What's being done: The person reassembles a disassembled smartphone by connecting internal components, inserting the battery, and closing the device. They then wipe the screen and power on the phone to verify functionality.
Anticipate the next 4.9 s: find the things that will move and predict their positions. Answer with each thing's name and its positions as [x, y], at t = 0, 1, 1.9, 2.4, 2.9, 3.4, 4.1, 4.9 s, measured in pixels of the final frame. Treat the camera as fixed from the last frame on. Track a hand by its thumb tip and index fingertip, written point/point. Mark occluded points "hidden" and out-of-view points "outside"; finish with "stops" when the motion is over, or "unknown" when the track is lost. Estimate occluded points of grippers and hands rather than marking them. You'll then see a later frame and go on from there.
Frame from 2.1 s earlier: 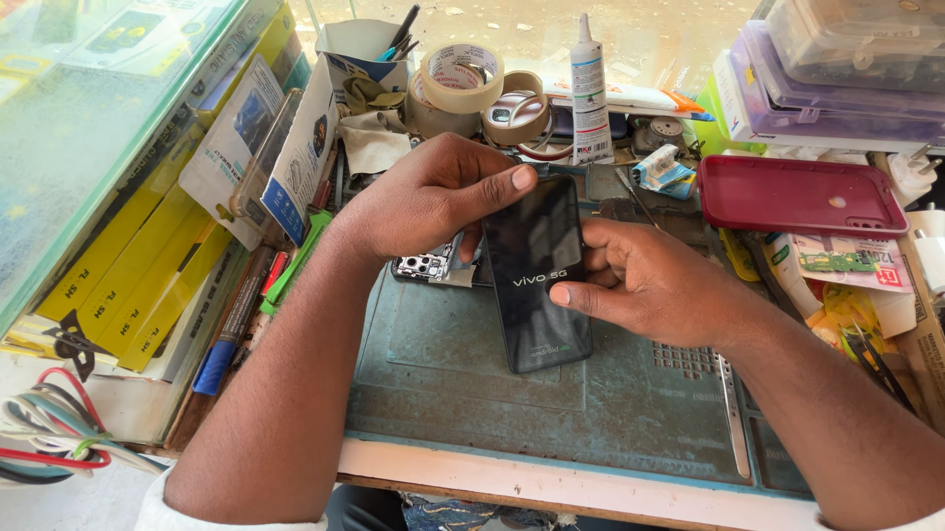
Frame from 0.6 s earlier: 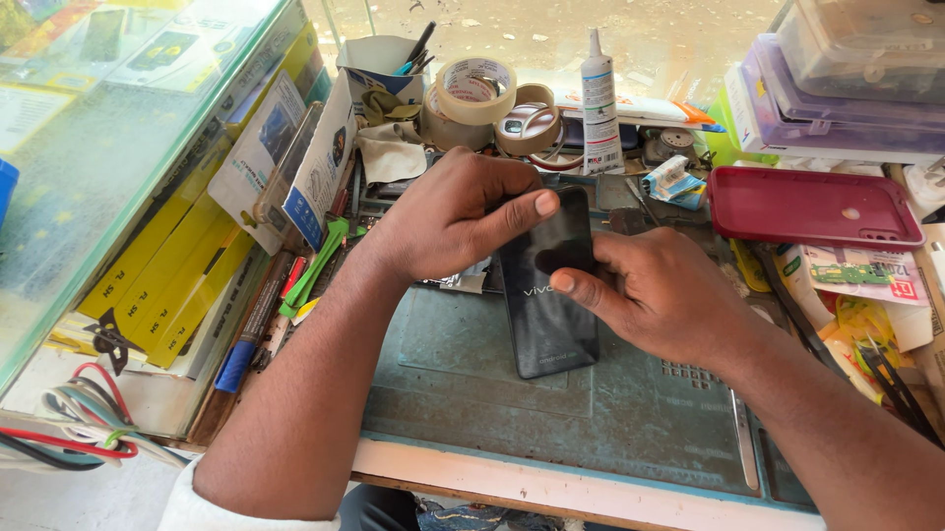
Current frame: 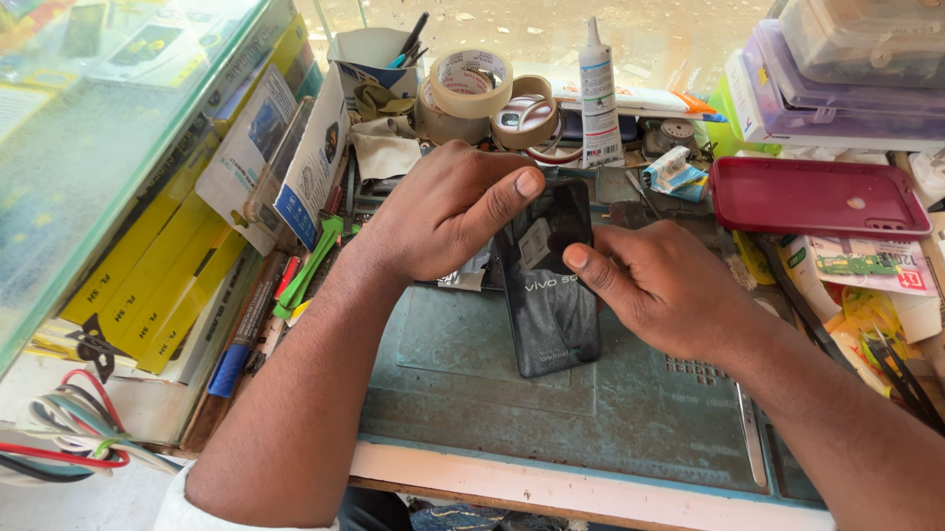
black Vivo smartphone: [549, 279] [596, 237] [575, 279] [552, 306] [547, 302] [548, 305] [554, 307] [556, 305]
left hand: [539, 177]/[498, 205] [487, 155]/[516, 195] [537, 193]/[479, 213] [545, 201]/[475, 224] [544, 207]/[505, 225] [548, 204]/[497, 229] [517, 201]/[517, 193] [524, 220]/[496, 222]
right hand: [568, 256]/[603, 288] [620, 248]/[601, 240] [586, 282]/[561, 267] [571, 314]/[571, 313] [564, 317]/[583, 308] [561, 317]/[600, 301] [560, 319]/[594, 297] [576, 261]/[614, 283]

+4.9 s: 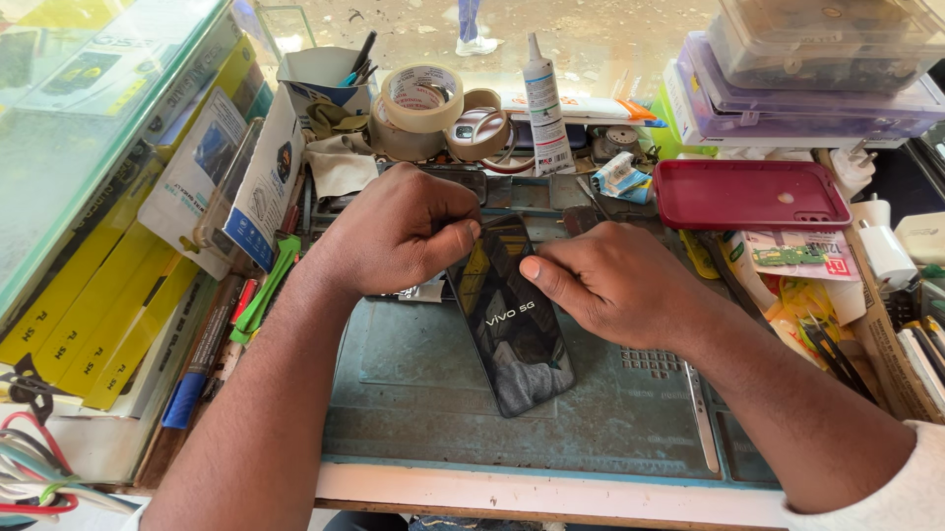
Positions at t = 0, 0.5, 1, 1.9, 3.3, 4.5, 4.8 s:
black Vivo smartphone: [509, 314] [507, 313] [506, 313] [506, 313] [508, 265] [530, 202] [527, 215]
left hand: [472, 233]/[446, 237] [473, 236]/[444, 240] [473, 234]/[441, 242] [472, 236]/[446, 242] [481, 204]/[486, 200] [490, 239]/[491, 131] [489, 255]/[493, 192]
right hand: [526, 270]/[566, 289] [536, 250]/[550, 255] [533, 255]/[551, 262] [525, 255]/[570, 277] [533, 295]/[502, 246] [579, 193]/[510, 205] [574, 200]/[507, 219]

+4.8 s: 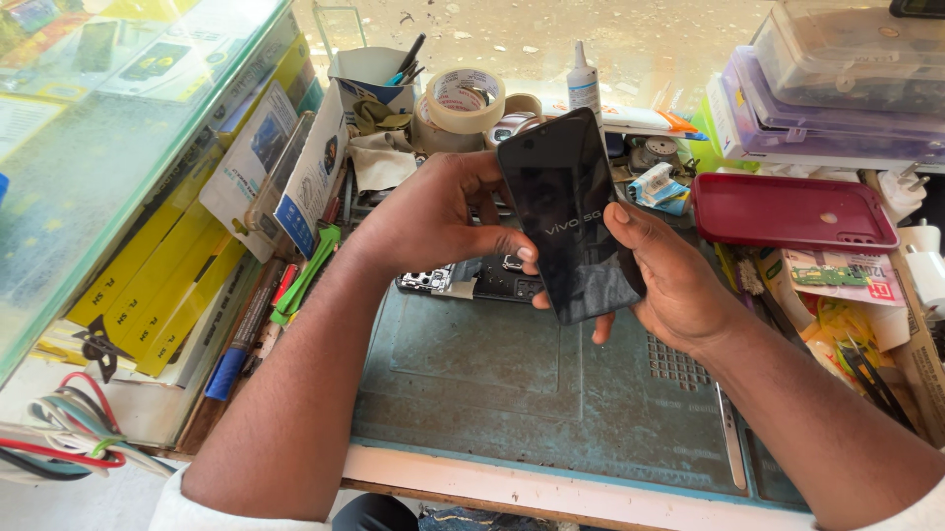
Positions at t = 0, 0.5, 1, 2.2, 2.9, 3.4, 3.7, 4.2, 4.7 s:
black Vivo smartphone: [570, 217] [569, 219] [581, 189] [560, 217] stops
left hand: [530, 254]/[536, 194] [528, 268]/[492, 218] [532, 251]/[520, 197] [523, 271]/[498, 221] [521, 272]/[495, 223] [520, 272]/[486, 226] [520, 273]/[489, 224] stops
right hand: [620, 205]/[549, 220] [619, 212]/[555, 227] [640, 196]/[564, 194] [563, 261]/[554, 209] [562, 264]/[555, 204] [561, 264]/[552, 211] stops

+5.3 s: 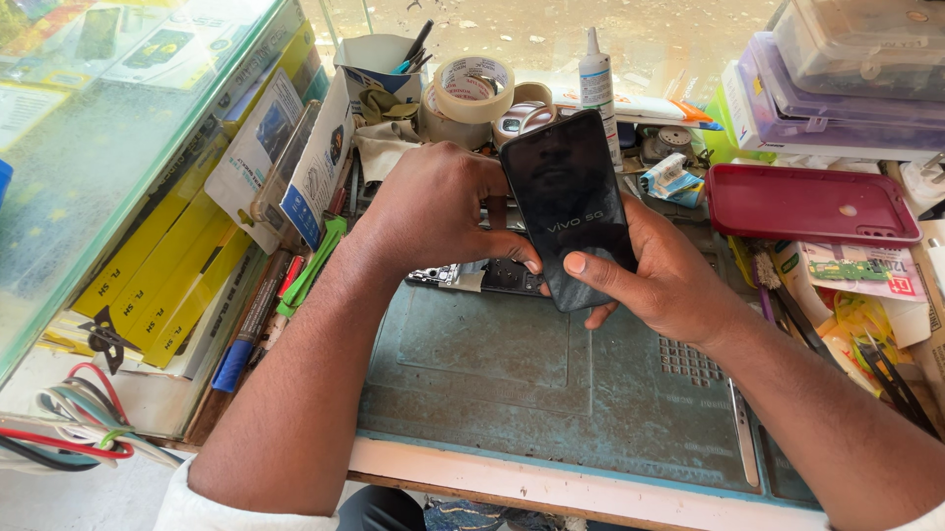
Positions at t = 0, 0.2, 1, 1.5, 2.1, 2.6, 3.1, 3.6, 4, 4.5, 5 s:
black Vivo smartphone: [571, 211] [571, 212] [572, 212] [571, 213] [575, 212] [570, 206] [547, 238] [531, 267] [532, 268] [532, 267] [524, 270]
left hand: [530, 263]/[501, 216] [531, 264]/[499, 216] [531, 268]/[499, 218] [532, 267]/[490, 222] [537, 272]/[490, 225] [532, 198]/[531, 190] [419, 107]/[569, 122] [437, 110]/[565, 179] [459, 109]/[567, 188] [471, 108]/[557, 184] [470, 113]/[550, 184]
right hand: [574, 260]/[566, 203] [575, 260]/[566, 204] [581, 264]/[567, 206] [590, 266]/[564, 207] [621, 205]/[561, 233] [604, 221]/[558, 215] [591, 248]/[535, 248] [570, 290]/[532, 273] [584, 249]/[571, 280] [593, 248]/[598, 260] [582, 310]/[554, 299]

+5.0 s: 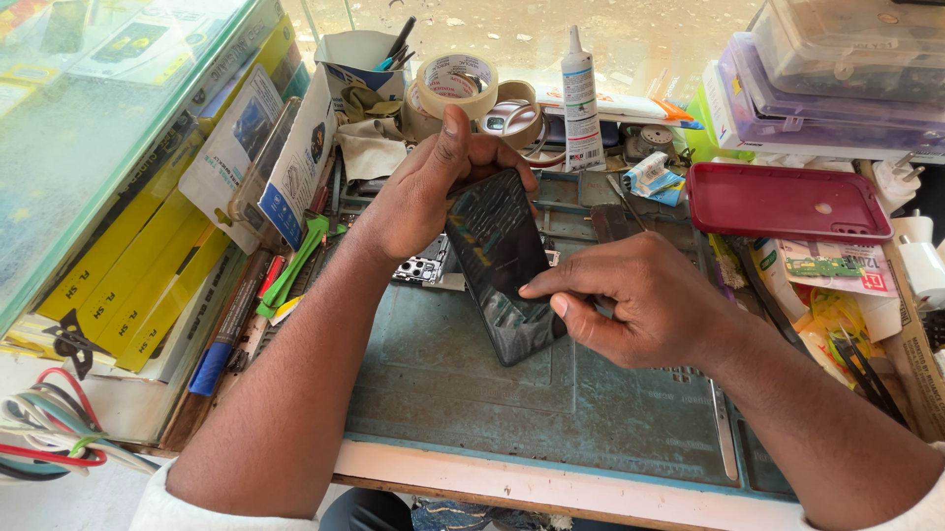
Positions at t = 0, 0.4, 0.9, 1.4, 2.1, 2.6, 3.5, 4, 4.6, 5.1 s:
right hand: [562, 306]/[534, 296] [558, 318]/[523, 305] [564, 314]/[521, 304] [564, 323]/[535, 317] [542, 347]/[582, 329] [541, 331]/[582, 322] [535, 333]/[580, 323] [533, 323]/[515, 303] [555, 299]/[535, 286] [547, 322]/[525, 311]

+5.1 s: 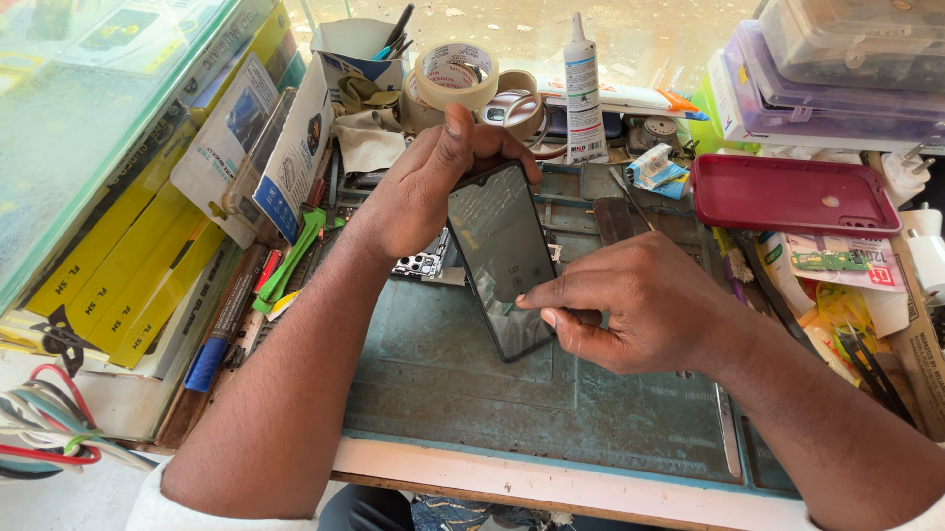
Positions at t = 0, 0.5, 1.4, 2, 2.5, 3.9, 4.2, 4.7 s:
right hand: [550, 320]/[527, 308] [554, 324]/[534, 310] [546, 337]/[521, 326] [575, 310]/[577, 302] [556, 346]/[531, 335] [571, 327]/[597, 314] stops

